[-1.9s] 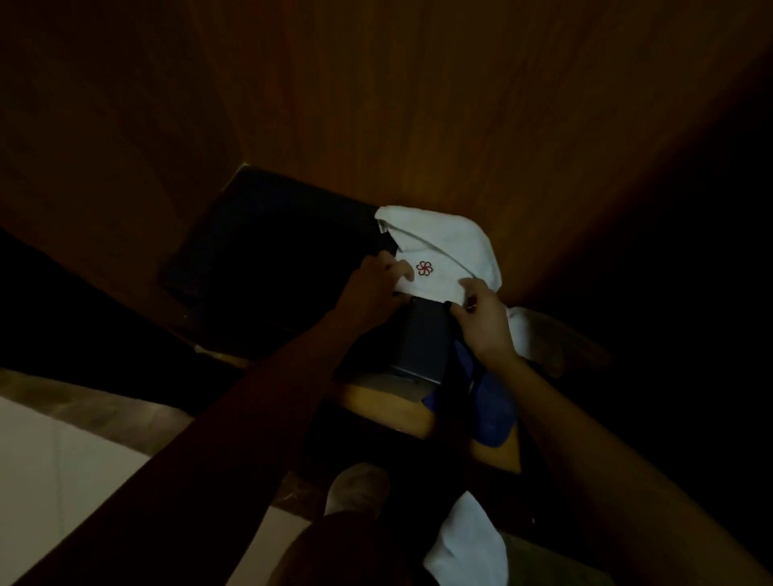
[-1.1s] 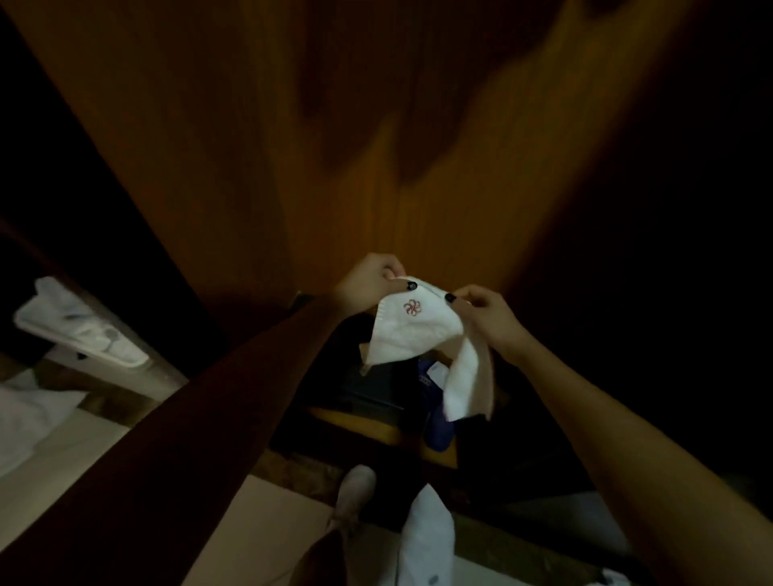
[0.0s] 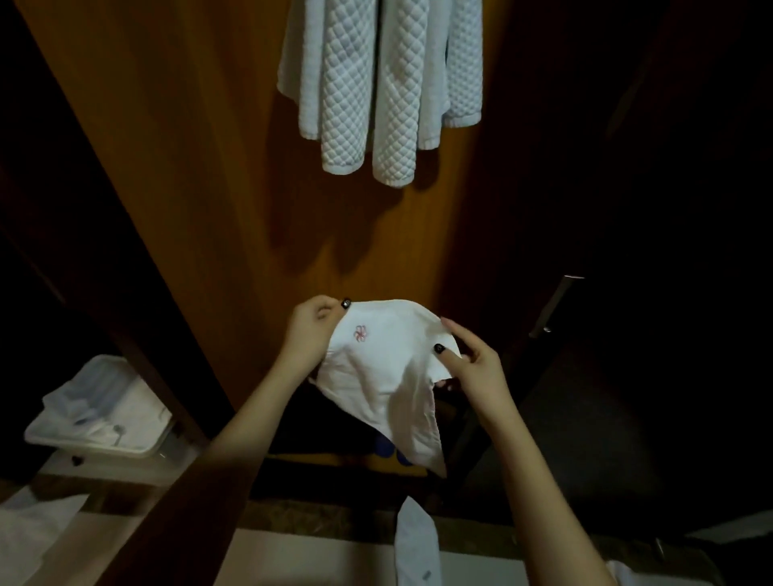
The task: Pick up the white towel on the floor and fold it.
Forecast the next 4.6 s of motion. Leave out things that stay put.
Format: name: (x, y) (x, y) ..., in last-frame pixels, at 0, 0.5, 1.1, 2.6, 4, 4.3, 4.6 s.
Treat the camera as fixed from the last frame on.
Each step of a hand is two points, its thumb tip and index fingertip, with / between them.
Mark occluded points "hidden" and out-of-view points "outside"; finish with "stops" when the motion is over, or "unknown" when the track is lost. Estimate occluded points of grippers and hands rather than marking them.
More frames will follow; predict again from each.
white towel with red flower: (386, 362) (411, 423) (415, 414) (448, 398) (479, 418) (483, 408) (473, 405)
left hand: (343, 305)/(346, 314) (414, 337)/(428, 353) (420, 343)/(434, 346) (428, 332)/(426, 304) (456, 336)/(465, 329) (468, 325)/(480, 330) (480, 321)/(494, 326)
right hand: (435, 348)/(435, 326) (434, 375)/(427, 378) (437, 351)/(429, 351) (491, 342)/(516, 355) (494, 357)/(481, 353) (482, 362)/(484, 358) (474, 353)/(478, 354)

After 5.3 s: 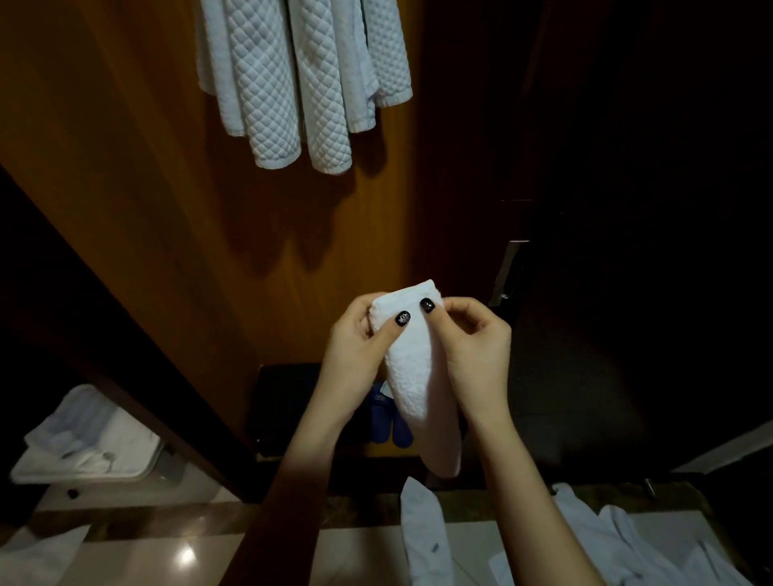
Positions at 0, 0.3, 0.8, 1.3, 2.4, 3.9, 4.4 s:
white towel with red flower: (420, 375) (416, 376) (404, 393) (386, 378) (397, 200) (351, 208) (382, 228)
left hand: (402, 316)/(400, 297) (403, 313)/(405, 295) (387, 312)/(398, 298) (365, 275)/(395, 273) (355, 77)/(370, 86) (298, 41)/(351, 57) (314, 107)/(314, 81)
right hand: (430, 303)/(427, 307) (432, 311)/(427, 316) (417, 318)/(426, 313) (405, 301)/(396, 312) (444, 249)/(443, 237) (422, 285)/(415, 302) (462, 255)/(471, 274)

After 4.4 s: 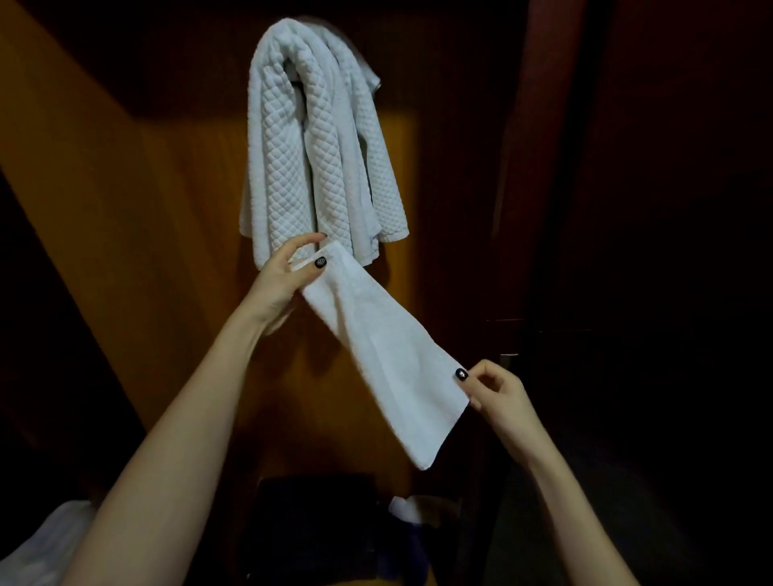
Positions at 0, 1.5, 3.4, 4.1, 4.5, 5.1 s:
white towel with red flower: (380, 350) (407, 399) (379, 376) (396, 378) (408, 377) (375, 275)
left hand: (327, 259)/(328, 240) (314, 343)/(326, 338) (318, 311)/(320, 298) (314, 329)/(319, 329) (316, 333)/(315, 331) (275, 247)/(274, 247)
right hand: (452, 373)/(461, 391) (475, 389)/(480, 392) (435, 457)/(452, 455) (481, 398)/(480, 413) (502, 378)/(493, 381) (485, 272)/(455, 265)

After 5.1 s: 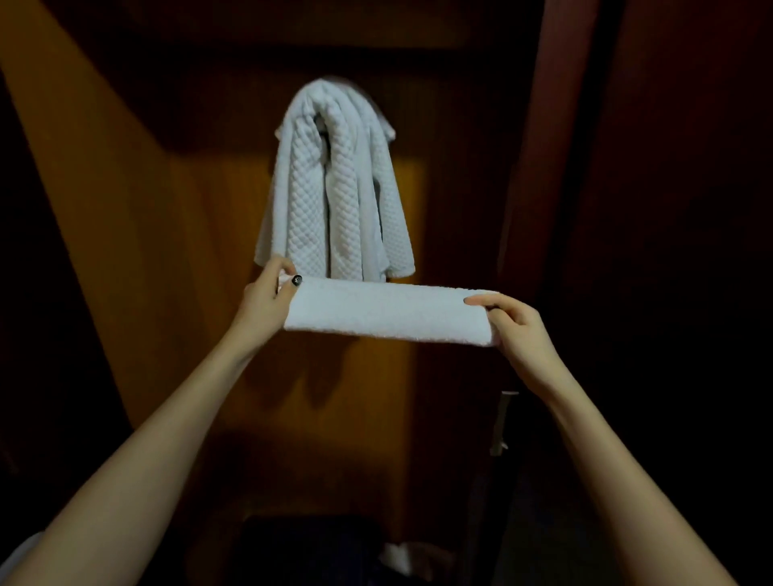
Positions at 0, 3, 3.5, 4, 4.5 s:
white towel with red flower: (386, 311) (332, 82) (335, 84) (335, 84) (332, 74)
left hand: (295, 279)/(294, 280) (271, 93)/(282, 94) (304, 87)/(304, 83) unknown
right hand: (490, 312)/(462, 304) (397, 108)/(397, 116) (366, 90)/(372, 90) (372, 96)/(362, 102) (374, 121)/(364, 126)

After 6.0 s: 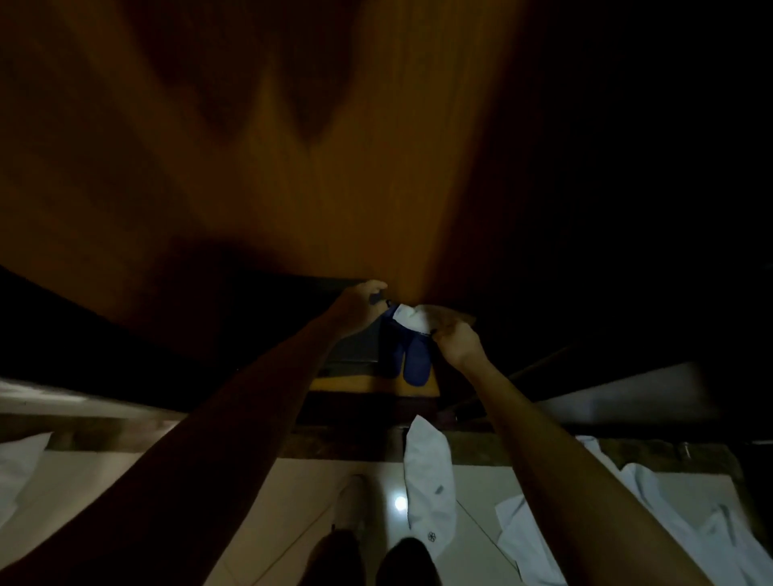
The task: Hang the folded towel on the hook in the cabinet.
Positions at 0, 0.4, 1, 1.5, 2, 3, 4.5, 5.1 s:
white towel with dark emblem: (425, 319) (425, 319) (426, 319) (433, 306) (449, 220) hidden hidden hidden
left hand: (382, 305)/(381, 289) (400, 305)/(397, 296) (406, 307)/(392, 306) (415, 283)/(415, 287) (420, 148)/(418, 142) unknown
right hand: (442, 333)/(440, 331) (434, 328)/(439, 322) (433, 323)/(439, 318) (453, 307)/(458, 305) (497, 203)/(494, 205) unknown

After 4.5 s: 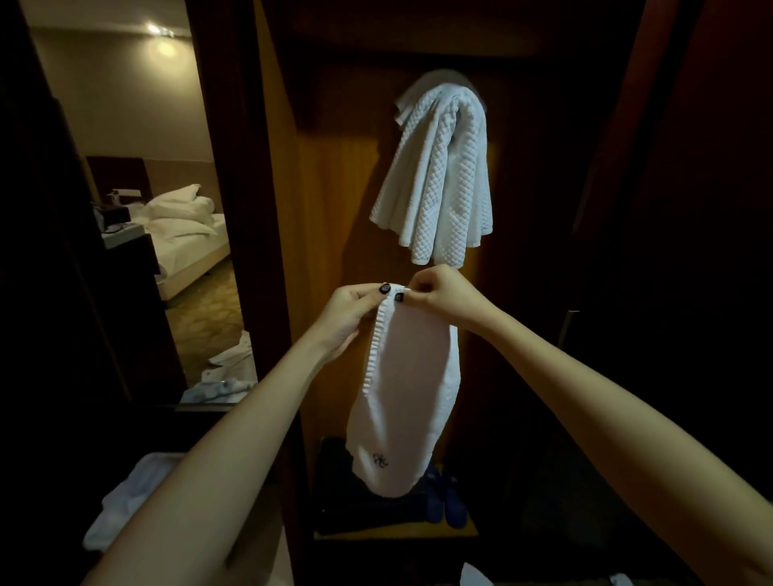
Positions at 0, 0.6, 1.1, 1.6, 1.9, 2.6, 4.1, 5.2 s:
white towel with dark emblem: (407, 389) (398, 356) (429, 350) (429, 349) (427, 348) (438, 354) (450, 377) (423, 359)
left hand: (388, 288)/(404, 289) (375, 272)/(385, 276) (391, 267)/(394, 267) (388, 274)/(389, 279) (385, 269)/(391, 269) (429, 276)/(435, 278) (413, 312)/(413, 302) (386, 285)/(388, 279)
right hand: (398, 292)/(413, 305) (429, 308)/(465, 308) (441, 272)/(460, 274) (455, 269)/(468, 280) (460, 272)/(452, 274) (433, 290)/(434, 288) (478, 299)/(477, 289) (457, 294)/(468, 297)

